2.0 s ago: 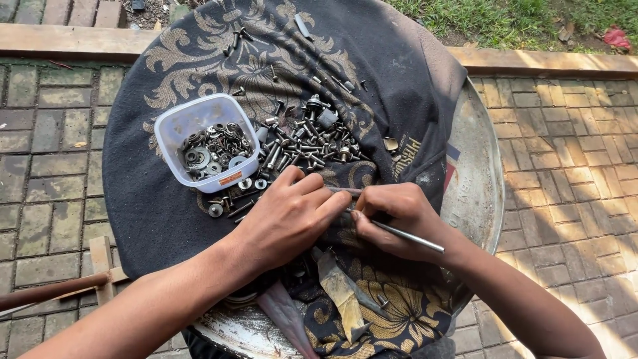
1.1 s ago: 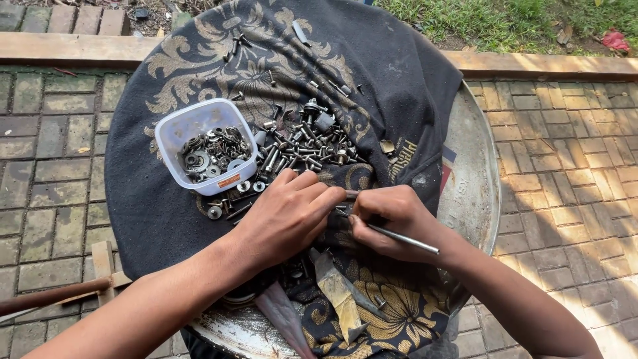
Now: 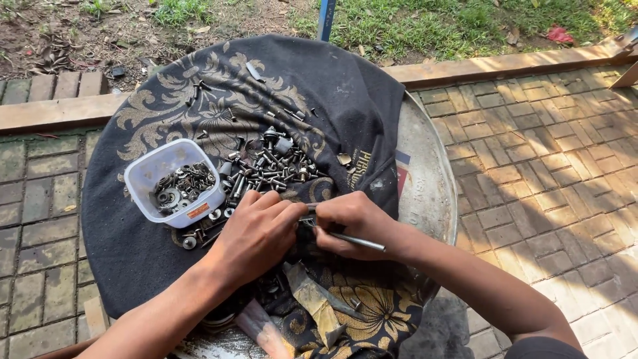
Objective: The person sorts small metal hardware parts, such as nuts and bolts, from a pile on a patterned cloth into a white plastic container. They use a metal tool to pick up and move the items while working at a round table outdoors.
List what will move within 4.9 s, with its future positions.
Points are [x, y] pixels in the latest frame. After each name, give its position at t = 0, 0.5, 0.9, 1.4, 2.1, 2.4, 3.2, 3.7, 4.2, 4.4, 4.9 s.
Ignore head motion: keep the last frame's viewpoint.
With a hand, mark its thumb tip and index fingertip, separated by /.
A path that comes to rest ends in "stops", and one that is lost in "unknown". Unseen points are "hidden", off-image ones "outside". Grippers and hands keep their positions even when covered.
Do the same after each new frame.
thin metal rod brush: [345, 236] [348, 234] [344, 232] [345, 231] [345, 238] [343, 238] [349, 238] [357, 222] [349, 222] stops
left hand: [295, 222]/[300, 213] [296, 220]/[301, 216] [296, 221]/[305, 213] [290, 226]/[302, 212] [290, 226]/[300, 213] [290, 225]/[300, 214] [289, 221]/[290, 221] [289, 217]/[291, 218] [286, 226]/[282, 223] [288, 225]/[283, 221] [290, 209]/[281, 209]
right hand: [310, 226]/[335, 234] [311, 223]/[336, 231] [308, 220]/[326, 231] [309, 226]/[319, 230] [309, 239]/[327, 237] [310, 237]/[326, 237] [316, 237]/[330, 236] [321, 219]/[331, 219] [320, 218]/[329, 218] stops

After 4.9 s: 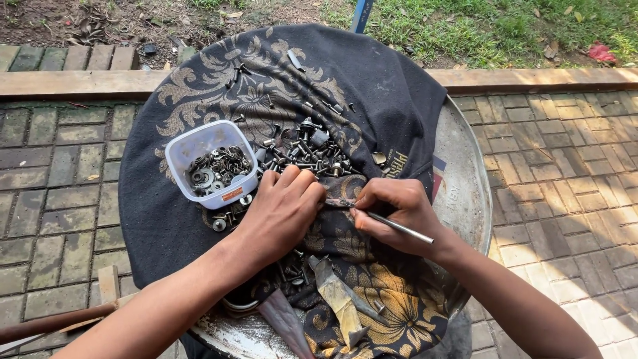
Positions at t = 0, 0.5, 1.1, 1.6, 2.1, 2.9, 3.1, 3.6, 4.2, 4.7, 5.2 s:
thin metal rod brush: [385, 221] [375, 230] [376, 220] [367, 215] [369, 222] [367, 219] [363, 221] [366, 217] [376, 213] [405, 189] [401, 193]
right hand: [354, 211]/[361, 212] [341, 221]/[358, 224] [341, 210]/[354, 212] [335, 206]/[348, 208] [335, 213]/[348, 217] [334, 213]/[350, 218] [332, 215]/[347, 219] [333, 212]/[351, 215] [336, 214]/[351, 218] [372, 202]/[383, 197] [362, 211]/[375, 207]

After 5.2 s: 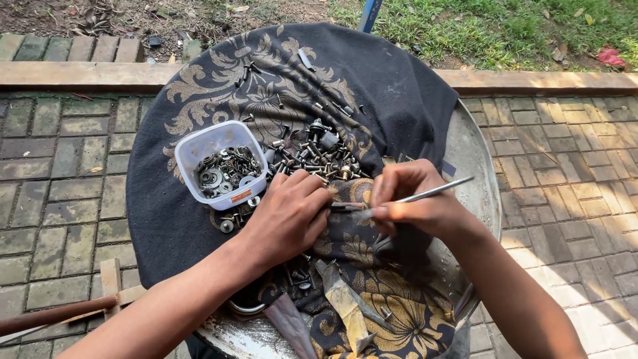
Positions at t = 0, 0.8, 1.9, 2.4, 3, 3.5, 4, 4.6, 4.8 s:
thin metal rod brush: [414, 197] [375, 212] [379, 219] [376, 215] [379, 209] stops
right hand: [373, 215]/[387, 211] [341, 210]/[361, 213] [344, 214]/[362, 220] [343, 212]/[359, 220] [343, 212]/[359, 216] [341, 214]/[357, 220] [345, 206]/[359, 212] [348, 210]/[360, 216] [345, 215]/[360, 221]

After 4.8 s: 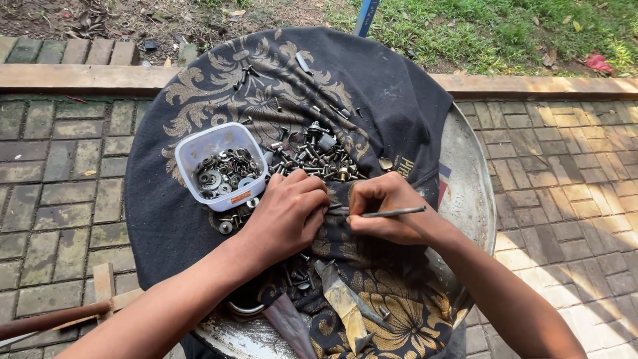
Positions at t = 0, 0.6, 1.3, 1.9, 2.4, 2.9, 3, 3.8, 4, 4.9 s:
thin metal rod brush: [379, 214] [379, 216] [382, 211] [378, 212] [375, 220] [373, 223] [375, 222] [373, 231] [374, 230] [385, 225]

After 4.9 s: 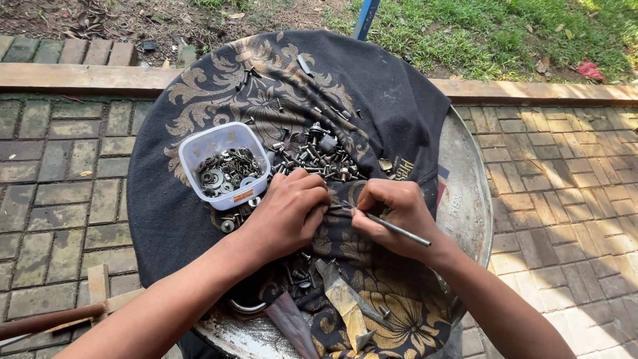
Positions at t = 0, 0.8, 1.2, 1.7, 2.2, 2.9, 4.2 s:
thin metal rod brush: [386, 223] [376, 215] [380, 221] [378, 227] [374, 229] [374, 246] [379, 229]
right hand: [352, 208]/[366, 216] [345, 203]/[357, 210] [345, 209]/[358, 216] [344, 216]/[363, 224] [342, 215]/[359, 221] [343, 227]/[358, 234] [345, 217]/[362, 221]

